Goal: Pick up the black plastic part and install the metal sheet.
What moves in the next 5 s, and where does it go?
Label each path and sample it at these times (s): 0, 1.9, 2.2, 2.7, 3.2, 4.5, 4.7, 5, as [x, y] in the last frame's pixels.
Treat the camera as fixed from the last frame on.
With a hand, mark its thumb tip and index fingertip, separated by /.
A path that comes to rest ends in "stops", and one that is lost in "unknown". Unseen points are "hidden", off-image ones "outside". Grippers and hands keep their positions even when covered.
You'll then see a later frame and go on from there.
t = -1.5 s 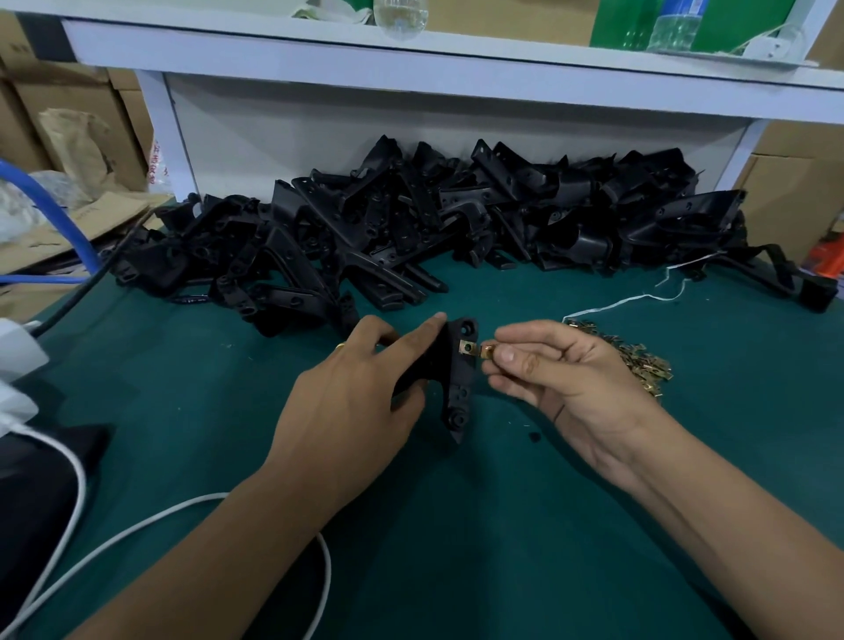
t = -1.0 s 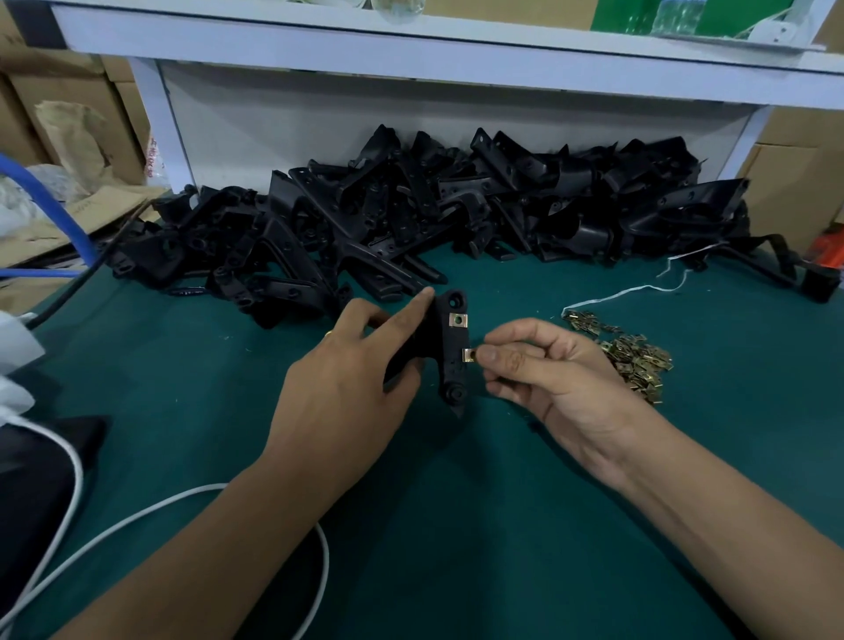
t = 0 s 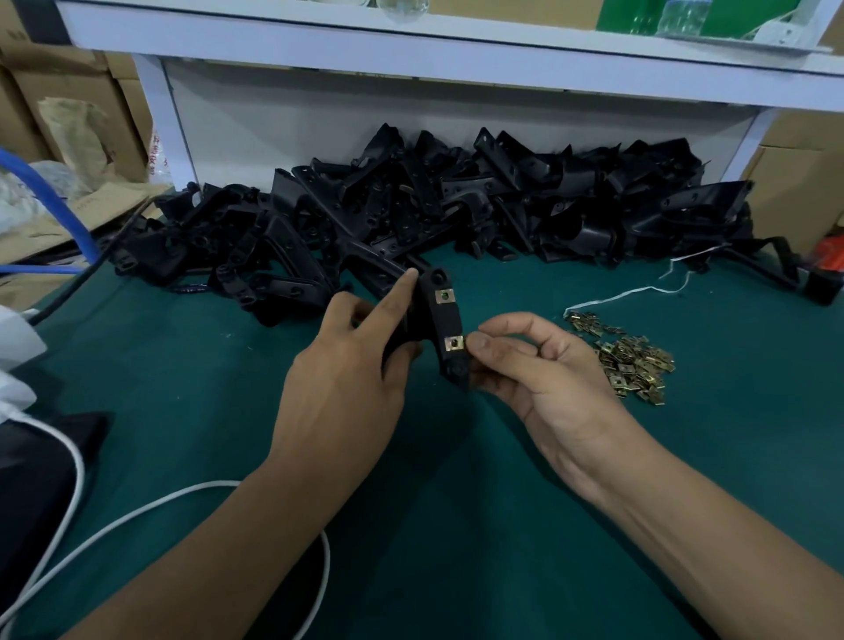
black plastic bracket: [363, 256] [363, 256] [363, 256] [360, 262] [380, 305] [431, 334] [434, 340] [438, 346]
left hand: [412, 341]/[404, 263] [406, 369]/[430, 355] [395, 356]/[402, 347] [390, 344]/[393, 346] [400, 314]/[360, 296] [419, 358]/[407, 318] [418, 360]/[410, 314] [419, 364]/[413, 316]
right hand: [472, 344]/[478, 332] outside [446, 335]/[439, 327] [423, 313]/[416, 310] [437, 375]/[423, 367] [497, 333]/[481, 316] [493, 334]/[483, 325] [498, 340]/[492, 332]

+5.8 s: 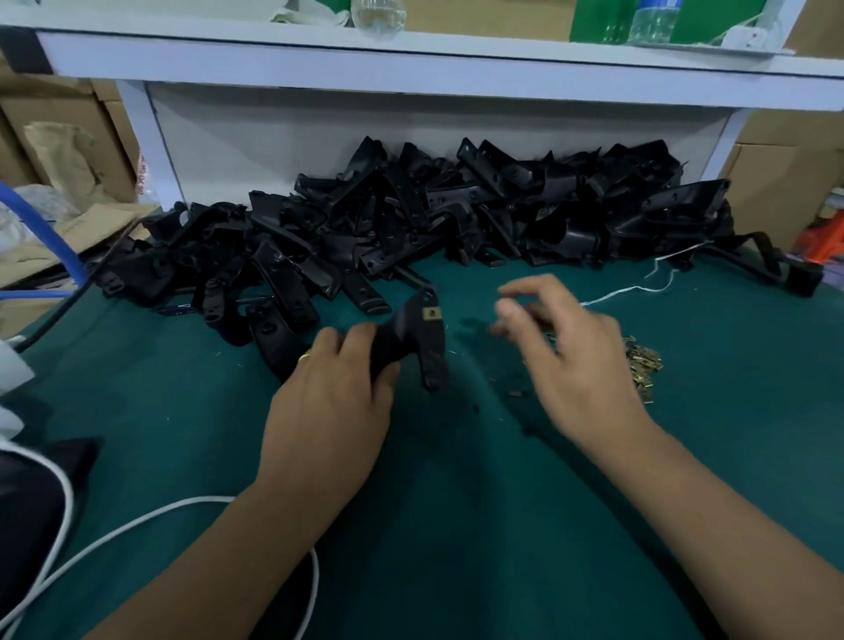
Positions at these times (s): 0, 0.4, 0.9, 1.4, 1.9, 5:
black plastic bracket: [406, 334] [403, 337] [396, 336] [396, 354] [405, 358] hidden
black plastic bracket: [277, 342] [277, 342] [277, 342] [277, 342] [277, 342] [359, 371]
brass metal clip: [431, 314] [425, 314] [413, 300] [409, 320] [413, 329] hidden
brass metal clip: hidden hidden [543, 329] [459, 352] [432, 372] hidden
left hand: [395, 358]/[377, 329] [393, 360]/[372, 330] [402, 347]/[384, 295] [404, 369]/[403, 321] [398, 383]/[402, 302] [347, 361]/[369, 357]
right hand: [506, 309]/[504, 304] [559, 344]/[558, 336] [545, 334]/[550, 329] [467, 365]/[463, 344] [446, 373]/[438, 344] unknown

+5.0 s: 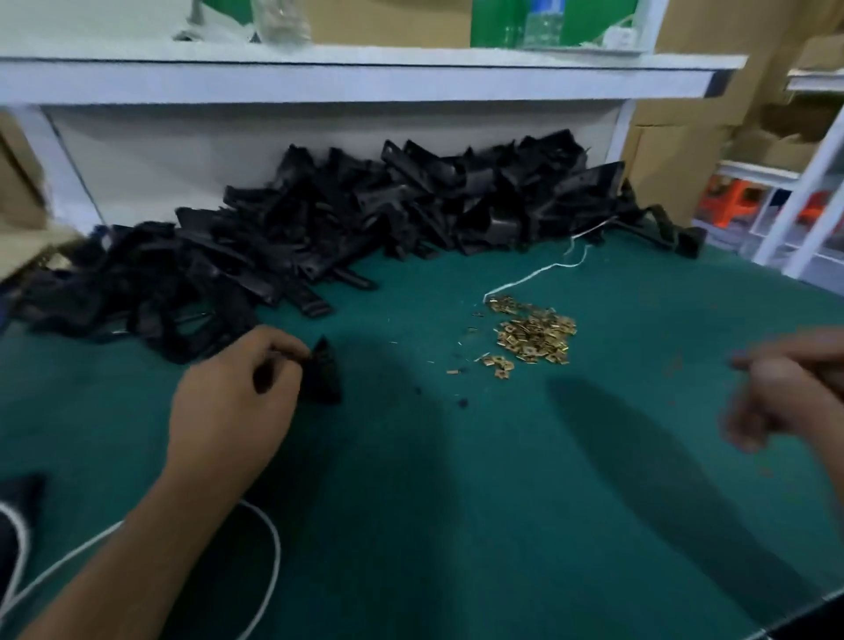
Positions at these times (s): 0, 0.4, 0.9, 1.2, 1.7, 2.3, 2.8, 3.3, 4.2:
black plastic bracket: [303, 369] [306, 365] [320, 358] [342, 364] [352, 354] [358, 360] [362, 361] [373, 404] [360, 368]
brass metal clip: hidden hidden hidden hidden [392, 342] [390, 341] [389, 340] [405, 383] [382, 351]
left hand: [289, 362]/[309, 355] [293, 373]/[301, 336] [318, 375]/[296, 328] [334, 381]/[330, 328] [344, 373]/[342, 305] [348, 376]/[349, 308] [345, 383]/[359, 311] [367, 415]/[398, 361] [350, 387]/[358, 322]

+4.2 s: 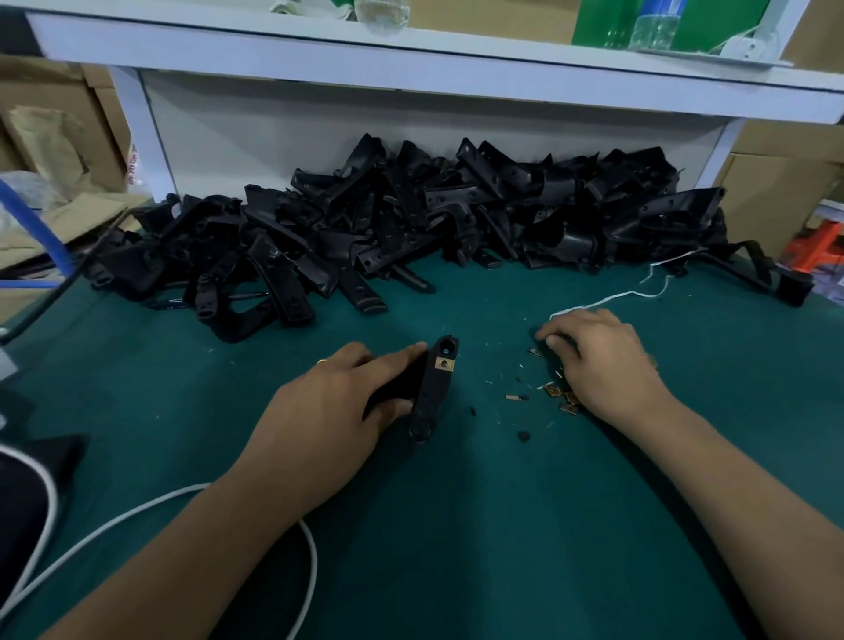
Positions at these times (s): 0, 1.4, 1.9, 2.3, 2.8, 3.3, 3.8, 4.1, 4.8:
black plastic bracket: [419, 380] [409, 336] [438, 355] hidden hidden hidden hidden hidden hidden
black plastic bracket: [353, 285] [353, 285] [353, 285] [353, 285] [353, 285] [353, 285] [353, 285] [358, 295] [354, 324]
brass metal clip: [444, 364] [429, 313] [458, 332] hidden hidden hidden hidden hidden hidden
brass metal clip: hidden [442, 360] [454, 381] hidden hidden hidden hidden hidden hidden
left hand: [404, 399]/[422, 328] [397, 356]/[388, 284] [428, 376]/[428, 294] unknown
right hand: [551, 337]/[539, 337] [452, 352]/[441, 368] [460, 369]/[462, 367] unknown

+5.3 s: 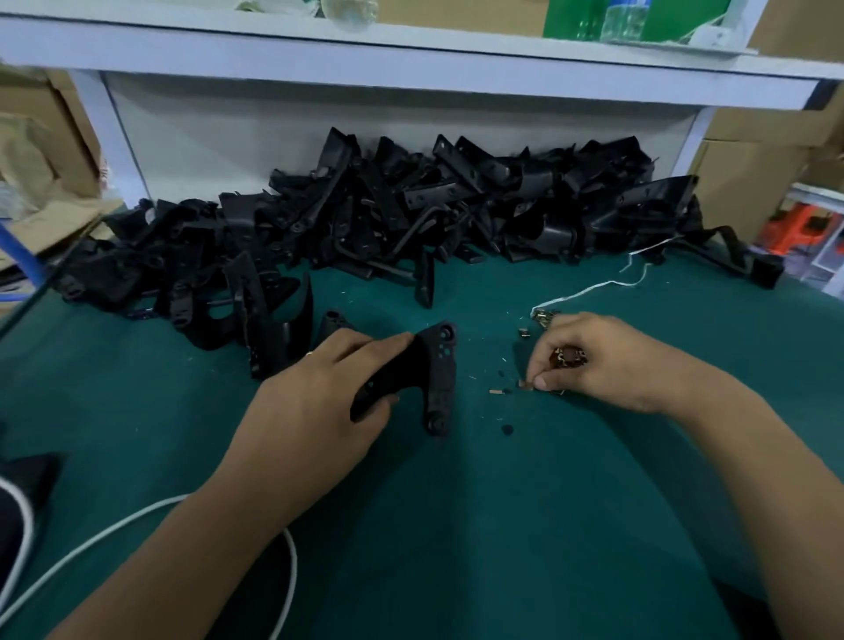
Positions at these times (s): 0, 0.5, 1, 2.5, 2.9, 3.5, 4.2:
black plastic bracket: [415, 366] [407, 356] [406, 348] [400, 327] [390, 324] stops
brass metal clip: [525, 384] [506, 389] [466, 316] [418, 307] [410, 305] stops
brass metal clip: hidden hidden hidden hidden hidden [482, 377] [431, 348]
left hand: [392, 395]/[409, 329] [384, 388]/[394, 319] [384, 383]/[394, 310] [375, 362]/[374, 286] [367, 360]/[363, 285] stops
right hand: [529, 386]/[530, 383] [507, 395]/[513, 388] [476, 326]/[469, 312] [565, 292]/[555, 314] [525, 341]/[522, 327] [478, 370]/[488, 364] [445, 348]/[436, 334]

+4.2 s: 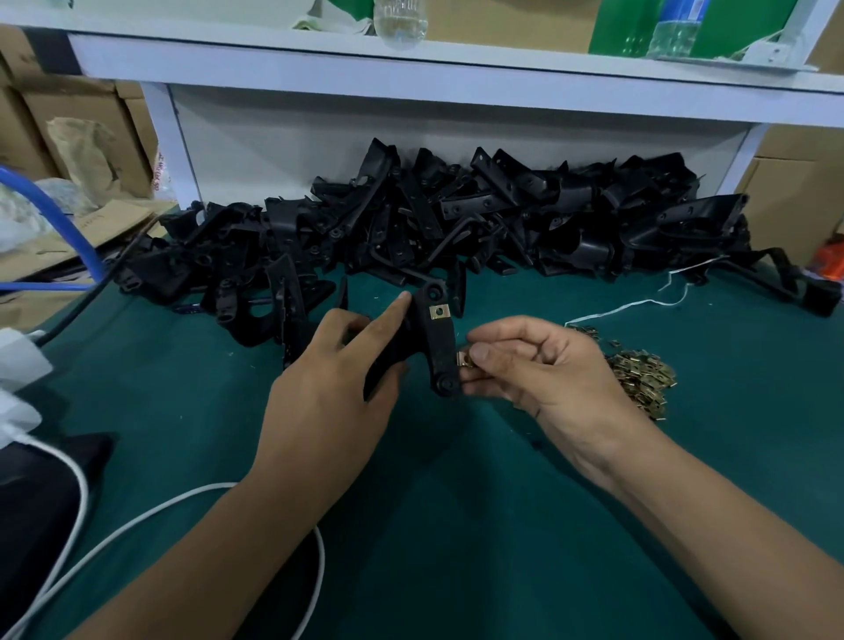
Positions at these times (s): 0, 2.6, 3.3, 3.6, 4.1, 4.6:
black plastic bracket: hidden hidden [426, 380] [432, 382] [424, 361] [427, 369]
brass metal clip: hidden hidden [587, 398] [565, 419] [466, 351] [461, 358]

